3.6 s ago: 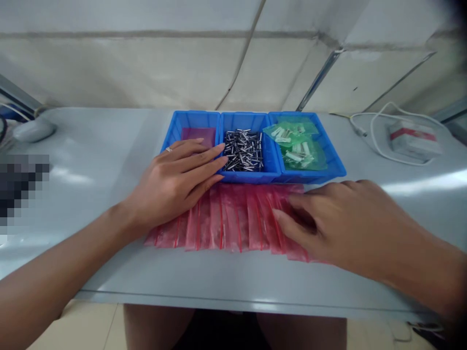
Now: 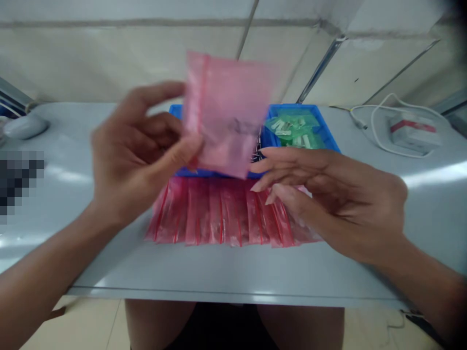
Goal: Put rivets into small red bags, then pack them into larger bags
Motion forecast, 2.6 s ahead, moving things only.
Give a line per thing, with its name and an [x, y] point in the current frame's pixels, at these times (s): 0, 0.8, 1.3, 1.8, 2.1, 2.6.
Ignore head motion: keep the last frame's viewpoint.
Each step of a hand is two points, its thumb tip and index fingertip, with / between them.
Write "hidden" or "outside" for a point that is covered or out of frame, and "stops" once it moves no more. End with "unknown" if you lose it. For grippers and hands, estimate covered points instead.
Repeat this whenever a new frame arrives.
pink zip bag with rivets: [226, 115] [197, 142] [198, 137] stops
pink zip bag with rivets: [301, 226] [301, 226] [301, 226] [301, 226] [294, 212] [290, 220]
left hand: [201, 139]/[189, 86] [209, 164]/[205, 164] [212, 165]/[205, 168] [215, 168]/[208, 155] [217, 180]/[229, 149] [214, 176]/[233, 160]
right hand: [277, 190]/[266, 152] [285, 181]/[269, 191] [263, 199]/[257, 189] [274, 202]/[251, 194] [281, 198]/[261, 196] [276, 205]/[289, 215]

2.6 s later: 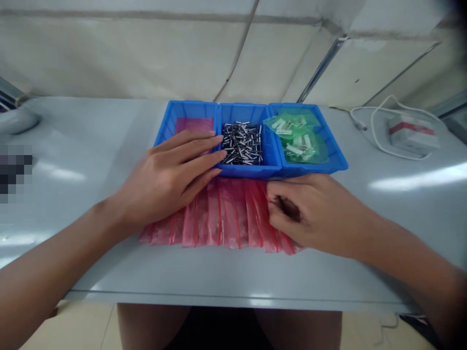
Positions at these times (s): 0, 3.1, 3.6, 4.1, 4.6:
pink zip bag with rivets: [290, 222] [293, 134] [220, 192] [203, 118] [197, 133]
right hand: [275, 206]/[289, 216] [323, 220]/[332, 185] [246, 223]/[226, 176] [286, 195]/[269, 144] [272, 190]/[268, 195]

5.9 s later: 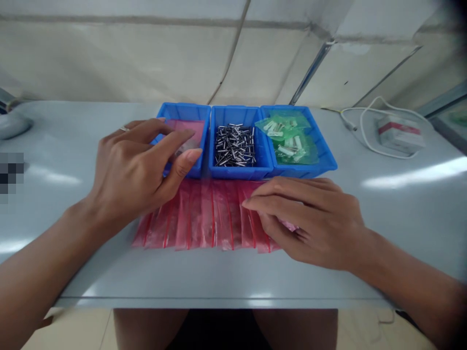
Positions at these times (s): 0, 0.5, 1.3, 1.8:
left hand: [191, 154]/[189, 136] [199, 159]/[195, 142] [187, 147]/[187, 154] [191, 163]/[188, 173]

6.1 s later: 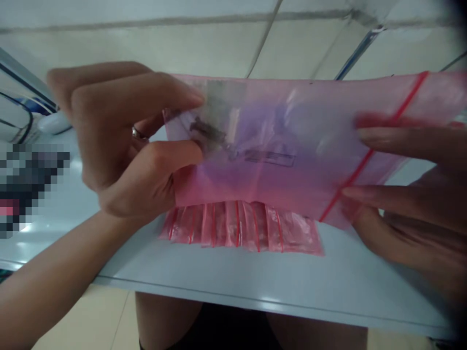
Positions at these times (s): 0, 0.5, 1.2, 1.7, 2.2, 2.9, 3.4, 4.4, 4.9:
pink zip bag with rivets: hidden hidden [282, 148] [215, 83] [206, 132] [234, 136] [270, 142] [189, 103] [209, 139]

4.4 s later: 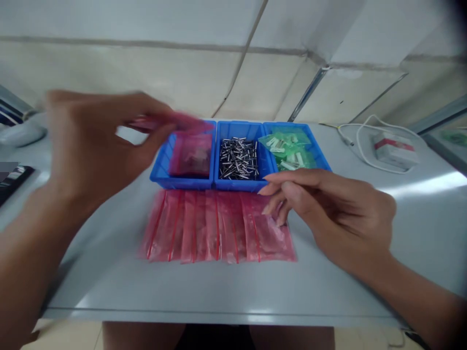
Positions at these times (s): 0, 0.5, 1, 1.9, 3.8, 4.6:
pink zip bag with rivets: [169, 124] [190, 156] [190, 154] [189, 150] stops
pink zip bag with rivets: [270, 229] [270, 229] [270, 229] [270, 229] [251, 171] [257, 155]
left hand: [175, 133]/[182, 122] [200, 159]/[200, 153] [199, 167]/[205, 158] [202, 182]/[198, 178] [179, 171]/[193, 189] unknown
right hand: [284, 187]/[267, 179] [267, 204]/[252, 203] [259, 212]/[245, 213] [238, 239]/[229, 206] [306, 183]/[283, 178] [304, 198]/[318, 210]

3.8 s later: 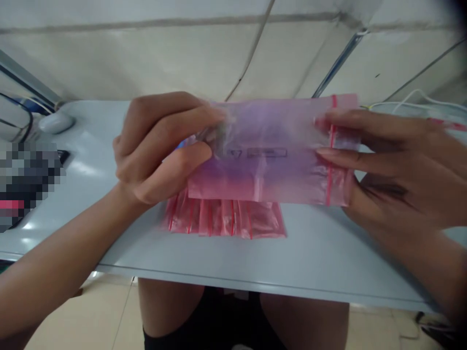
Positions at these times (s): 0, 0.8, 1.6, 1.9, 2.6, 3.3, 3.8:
pink zip bag with rivets: [270, 151] [276, 135] [305, 141] [277, 172] [203, 131] [203, 133] [206, 136]
right hand: [329, 163]/[304, 159] [327, 177]/[341, 191] unknown

